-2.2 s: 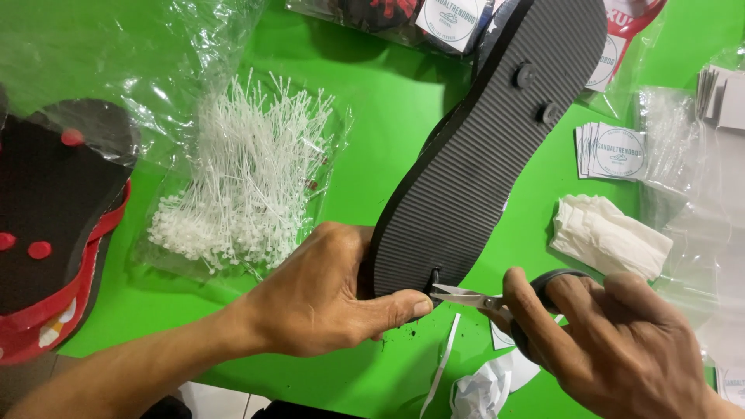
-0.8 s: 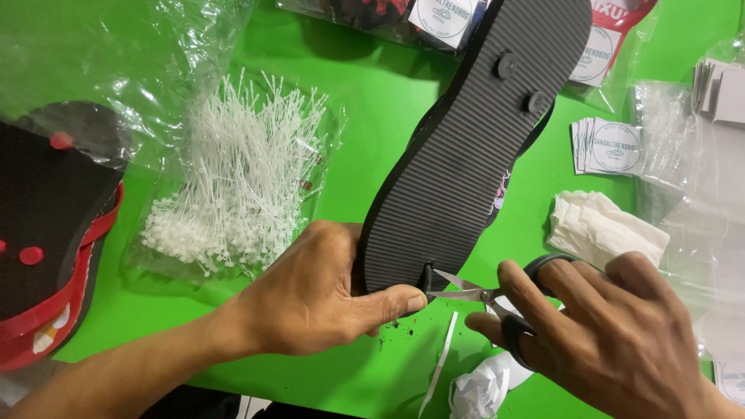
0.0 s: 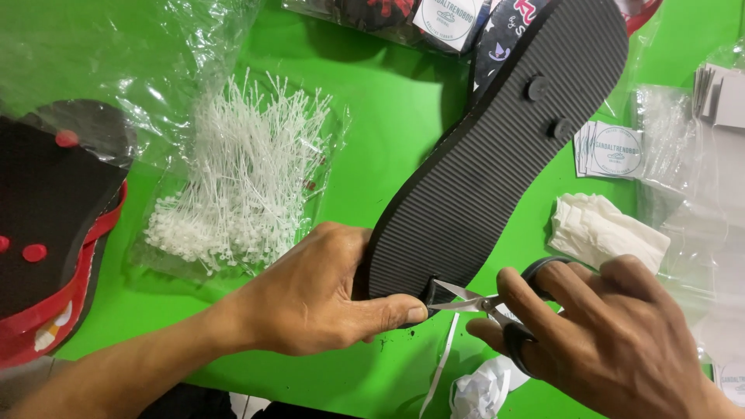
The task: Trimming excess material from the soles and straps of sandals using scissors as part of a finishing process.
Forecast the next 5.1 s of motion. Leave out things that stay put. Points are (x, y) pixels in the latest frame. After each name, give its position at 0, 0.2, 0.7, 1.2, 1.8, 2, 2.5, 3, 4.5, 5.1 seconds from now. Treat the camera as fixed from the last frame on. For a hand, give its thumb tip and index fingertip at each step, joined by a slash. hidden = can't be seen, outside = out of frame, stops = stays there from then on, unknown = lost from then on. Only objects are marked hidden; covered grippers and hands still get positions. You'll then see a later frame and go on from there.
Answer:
black flip-flop with ribbed sole: (489, 157) (491, 160) (485, 160) (486, 158) (482, 155) (470, 150) (487, 200) (478, 212) (517, 137) (532, 156)
black-handled scissors: (496, 306) (496, 307) (498, 309) (499, 306) (498, 302) (503, 298) (495, 302) (475, 302) (479, 292) (460, 299)
left hand: (429, 311)/(384, 311) (429, 311)/(382, 310) (427, 315)/(388, 317) (431, 311)/(388, 315) (427, 305)/(391, 305) (424, 299)/(392, 304) (402, 322)/(382, 311) (389, 321)/(367, 306) (408, 254)/(401, 223) (373, 259)/(392, 222)
right hand: (474, 319)/(515, 287) (473, 321)/(514, 291) (480, 313)/(518, 296) (492, 313)/(516, 292) (504, 302)/(516, 282) (497, 301)/(522, 283) (507, 294)/(497, 268) (482, 289)/(493, 265) (450, 326)/(482, 296) (431, 310)/(465, 293)

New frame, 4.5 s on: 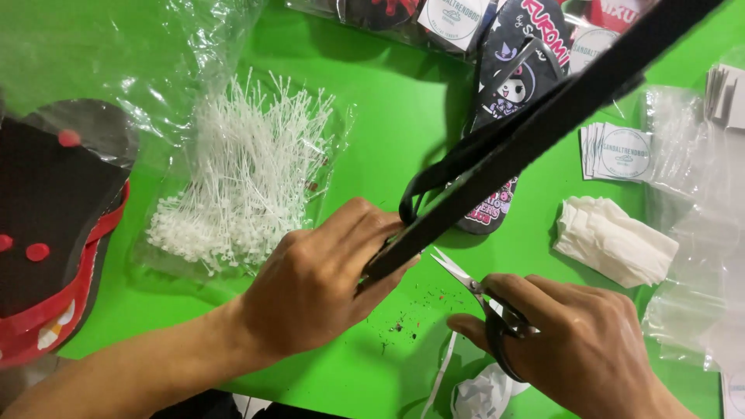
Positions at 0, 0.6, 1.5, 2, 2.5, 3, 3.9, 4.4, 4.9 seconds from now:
black flip-flop with ribbed sole: (524, 140) (538, 159) (499, 126) (430, 116) (427, 116) (417, 116) (456, 125) (454, 135) (489, 141)
black-handled scissors: (483, 296) (464, 302) (458, 289) (456, 283) (456, 280) (470, 269) (495, 299) (494, 304) (498, 310)
left hand: (411, 257)/(404, 225) (376, 261)/(395, 224) (389, 259)/(390, 212) (398, 244)/(377, 234) (401, 241)/(382, 231) (404, 240)/(377, 237) (425, 262)/(392, 268) (427, 280)/(387, 298) (420, 289)/(397, 278)
right hand: (453, 329)/(486, 300) (434, 313)/(469, 296) (429, 303)/(467, 288) (426, 293)/(463, 283) (427, 291)/(466, 282) (438, 288)/(478, 277) (493, 334)/(472, 331) (485, 351)/(472, 330) (504, 355)/(469, 341)

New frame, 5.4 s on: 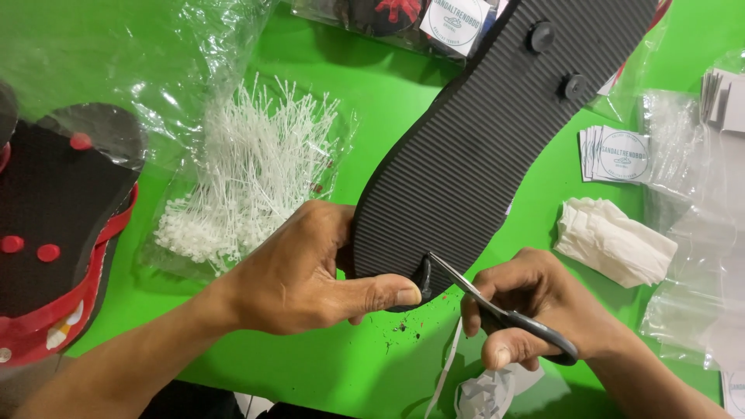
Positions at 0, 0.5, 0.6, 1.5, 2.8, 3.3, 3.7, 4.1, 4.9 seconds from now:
black flip-flop with ribbed sole: (483, 145) (483, 149) (483, 151) (482, 151) (500, 168) (488, 152) (480, 129) (465, 119) (501, 150)
black-handled scissors: (495, 311) (493, 308) (492, 306) (496, 305) (504, 315) (492, 305) (493, 292) (488, 294) (501, 302)
left hand: (420, 292)/(382, 291) (416, 292)/(387, 289) (416, 293)/(391, 287) (412, 291)/(385, 285) (413, 299)/(386, 296) (413, 288)/(387, 280) (425, 268)/(379, 265) (424, 269)/(388, 283) (419, 284)/(383, 279)
right hand: (489, 360)/(471, 338) (474, 360)/(482, 343) (470, 360)/(476, 335) (485, 358)/(489, 342) (516, 365)/(491, 347) (476, 354)/(487, 339) (503, 334)/(473, 330) (474, 334)/(466, 320) (494, 346)/(485, 333)

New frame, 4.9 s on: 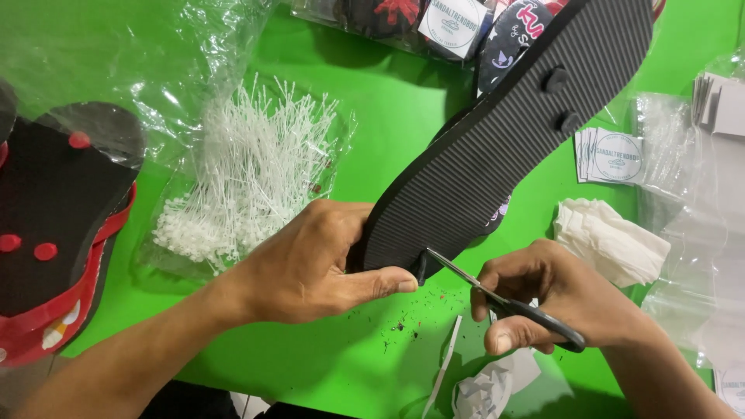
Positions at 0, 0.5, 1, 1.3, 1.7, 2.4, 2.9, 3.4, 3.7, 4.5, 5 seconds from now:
black flip-flop with ribbed sole: (498, 151) (503, 176) (495, 191) (491, 187) (494, 184) (470, 155) (457, 193) (458, 161) (470, 147) (471, 160) (463, 143)
black-handled scissors: (498, 300) (496, 304) (489, 305) (494, 304) (489, 303) (482, 261) (484, 264) (495, 277) (515, 289) (521, 234) (516, 237)
left hand: (418, 283)/(382, 279) (407, 299)/(386, 290) (406, 303)/(380, 294) (410, 297)/(375, 288) (412, 296)/(377, 289) (409, 279)/(382, 279) (406, 289)/(393, 287) (407, 275)/(386, 275) (419, 270)/(402, 273) (426, 290)/(406, 292) (429, 267)/(385, 284)
right hand: (491, 344)/(483, 332) (504, 356)/(486, 334) (475, 354)/(495, 338) (482, 355)/(485, 328) (469, 343)/(476, 328) (474, 252)/(495, 245) (484, 263)/(493, 239) (462, 279)/(499, 266) (461, 304)/(491, 260) (472, 240)/(484, 232) (471, 258)/(475, 239)

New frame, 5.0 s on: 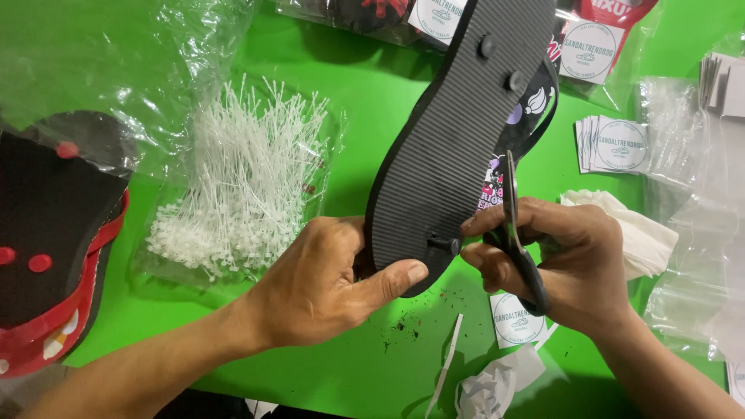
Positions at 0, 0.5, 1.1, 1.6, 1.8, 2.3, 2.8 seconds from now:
black flip-flop with ribbed sole: (454, 140) (431, 149) (446, 151) (451, 181) (431, 213) (414, 253) (391, 251)
black-handled scissors: (512, 235) (497, 247) (502, 244) (500, 259) (505, 306) (522, 351) (540, 261)
left hand: (421, 269)/(378, 287) (430, 279)/(360, 293) (416, 272)/(352, 197) (436, 304)/(426, 216) (373, 256)/(419, 244) (425, 339)/(448, 324) (393, 267)/(417, 242)
right hand: (466, 258)/(470, 237) (452, 254)/(464, 231) (453, 243)/(460, 226) (443, 250)/(456, 230) (442, 285)/(442, 262) (445, 357)/(464, 311) (489, 284)/(513, 228)

